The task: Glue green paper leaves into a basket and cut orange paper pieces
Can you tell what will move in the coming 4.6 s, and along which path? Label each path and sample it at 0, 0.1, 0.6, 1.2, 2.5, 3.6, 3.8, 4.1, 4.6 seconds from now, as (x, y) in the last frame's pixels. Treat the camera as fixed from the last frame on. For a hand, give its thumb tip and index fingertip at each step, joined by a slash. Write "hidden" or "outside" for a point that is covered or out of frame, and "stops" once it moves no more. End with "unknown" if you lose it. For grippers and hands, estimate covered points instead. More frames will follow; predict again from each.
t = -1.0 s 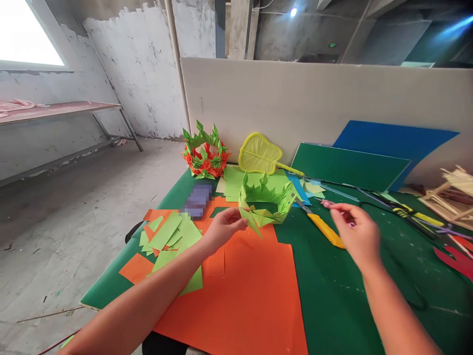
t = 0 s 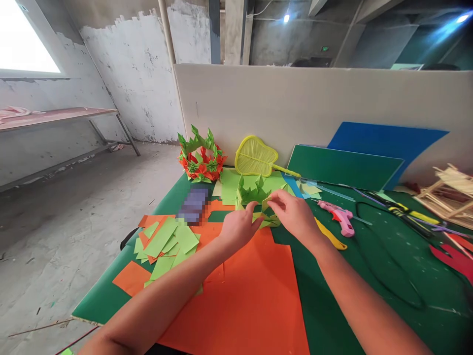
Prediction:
left hand: (261, 218)/(254, 206) (260, 218)/(254, 207) (259, 218)/(257, 210) (258, 218)/(257, 214) (257, 218)/(257, 218) (255, 231)/(262, 232) (255, 231)/(262, 233) (254, 231)/(259, 235) (230, 207)/(233, 210)
right hand: (270, 202)/(268, 203) (270, 203)/(268, 204) (267, 206)/(266, 208) (266, 210)/(266, 211) (266, 214)/(261, 209) (268, 213)/(260, 210) (268, 213)/(259, 210) (282, 207)/(273, 197) (274, 227)/(267, 222)

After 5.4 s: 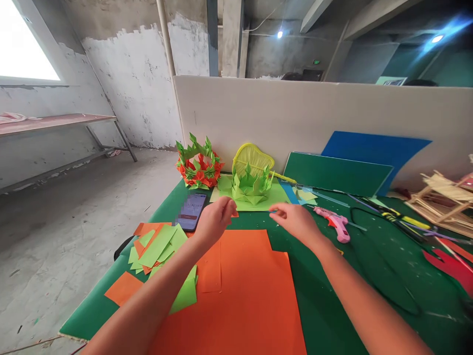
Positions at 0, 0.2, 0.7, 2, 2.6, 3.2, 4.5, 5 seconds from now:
large orange paper sheet: (244, 306) (244, 306) (244, 306) (244, 306) (244, 306) (249, 313) (304, 209) (295, 213)
left hand: (232, 205)/(233, 216) (238, 211)/(240, 219) (249, 229)/(244, 237) (255, 238)/(259, 241) (264, 249)/(278, 253) (242, 232)/(237, 232) (225, 266)/(237, 258) (244, 263)/(251, 235)
right hand: (272, 216)/(269, 212) (274, 237)/(270, 239) (275, 246)/(269, 236) (272, 247)/(266, 246) (279, 239)/(276, 243) (270, 268)/(267, 254) (350, 217)/(353, 215) (339, 219)/(341, 217)

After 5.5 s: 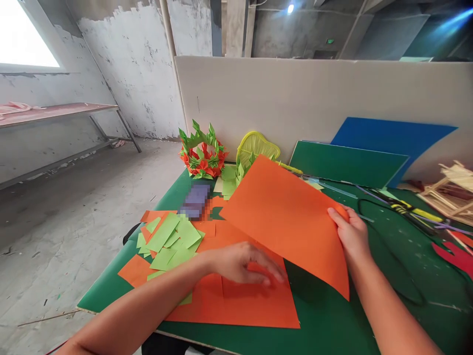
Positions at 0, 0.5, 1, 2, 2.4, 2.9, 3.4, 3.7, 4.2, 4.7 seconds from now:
large orange paper sheet: (292, 219) (253, 279) (253, 279) (255, 269) (263, 277) (270, 284) (266, 286) (266, 285) (271, 265) (276, 235)
left hand: (273, 285)/(287, 286) (264, 248)/(267, 221) (263, 253)/(262, 221) (253, 228)/(262, 225) (257, 233)/(263, 234) (260, 238)/(262, 242) (252, 239)/(252, 233) (249, 237)/(253, 228) (252, 222)/(248, 218) (248, 214)/(242, 210)
right hand: (327, 210)/(328, 206) (281, 237)/(278, 232) (279, 234)/(278, 235) (299, 216)/(292, 218) (291, 229)/(286, 231) (298, 217)/(288, 215) (286, 214)/(280, 216) (287, 210)/(286, 214) (366, 211)/(358, 215) (305, 215)/(300, 205)

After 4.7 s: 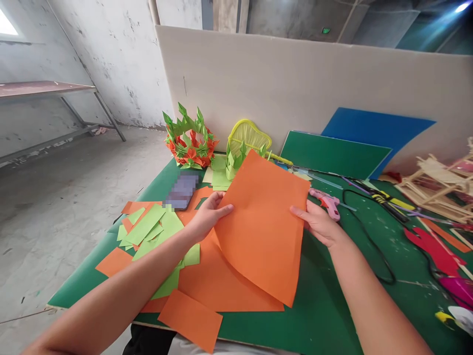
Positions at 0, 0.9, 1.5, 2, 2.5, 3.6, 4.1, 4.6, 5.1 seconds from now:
large orange paper sheet: (262, 225) (299, 193) (274, 272) (255, 254) (249, 235) (256, 240) (257, 242) (253, 247) (252, 246)
small orange paper rectangle: (191, 320) (205, 270) (190, 252) (190, 252) (190, 252) (190, 252) (190, 252) (190, 252) hidden
left hand: (235, 204)/(230, 200) (208, 275)/(232, 252) (215, 175)/(238, 194) (226, 207)/(232, 196) (234, 209)/(236, 211) (242, 219)/(234, 212) (237, 219)/(233, 209) (232, 222)/(235, 219) (233, 223)/(236, 218)
right hand: (292, 205)/(288, 195) (317, 195)/(317, 189) (303, 247)/(296, 244) (292, 228)/(285, 232) (277, 212)/(277, 214) (269, 215)/(273, 196) (265, 216)/(272, 197) (259, 230)/(249, 222) (256, 234)/(247, 220)

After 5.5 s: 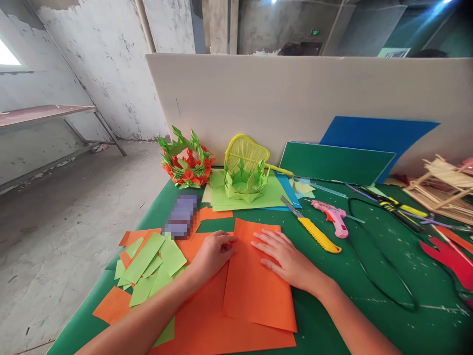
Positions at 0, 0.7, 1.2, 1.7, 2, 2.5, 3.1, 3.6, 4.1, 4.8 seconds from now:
left hand: (236, 248)/(240, 242) (232, 244)/(238, 241) (234, 244)/(239, 250) (237, 249)/(242, 250) (238, 252)/(242, 252) (238, 248)/(241, 251) (239, 251)/(240, 251) (239, 252)/(243, 254) (241, 253)/(250, 254) (265, 294)/(258, 262)
right hand: (262, 261)/(250, 244) (262, 258)/(250, 241) (262, 258)/(251, 241) (262, 260)/(251, 243) (262, 260)/(252, 243) (262, 261)/(251, 244) (263, 261)/(251, 243) (262, 261)/(250, 243) (262, 262)/(251, 242) (274, 261)/(284, 251)

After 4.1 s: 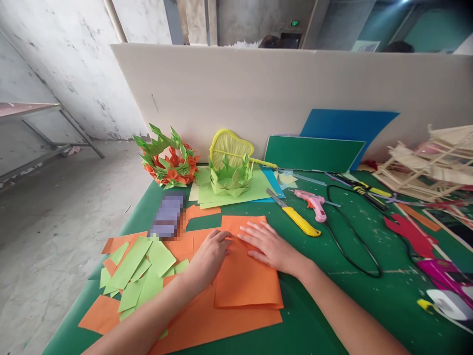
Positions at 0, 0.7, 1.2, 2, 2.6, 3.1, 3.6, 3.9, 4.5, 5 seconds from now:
large orange paper sheet: (247, 264) (249, 260) (252, 260) (239, 251) (233, 273) (225, 260) stops
yellow utility knife: (296, 217) (296, 217) (296, 217) (291, 213) (304, 252) (317, 259) (309, 260) (307, 259) (296, 263) (297, 261)
left hand: (229, 247)/(238, 247) (254, 282)/(246, 253) (256, 280)/(249, 254) (260, 290)/(262, 260) (255, 273)/(254, 251) (234, 259)/(255, 246) (243, 268)/(266, 249) (246, 269)/(272, 252) (258, 263)/(261, 246) (257, 266)/(256, 241)
right hand: (249, 253)/(238, 235) (260, 251)/(270, 240) (268, 262)/(279, 252) (294, 221)/(293, 211) (307, 262)/(297, 251) (321, 267)/(307, 254) (313, 265)/(299, 254) (310, 266)/(296, 254) (299, 273)/(285, 256) (299, 266)/(286, 253)

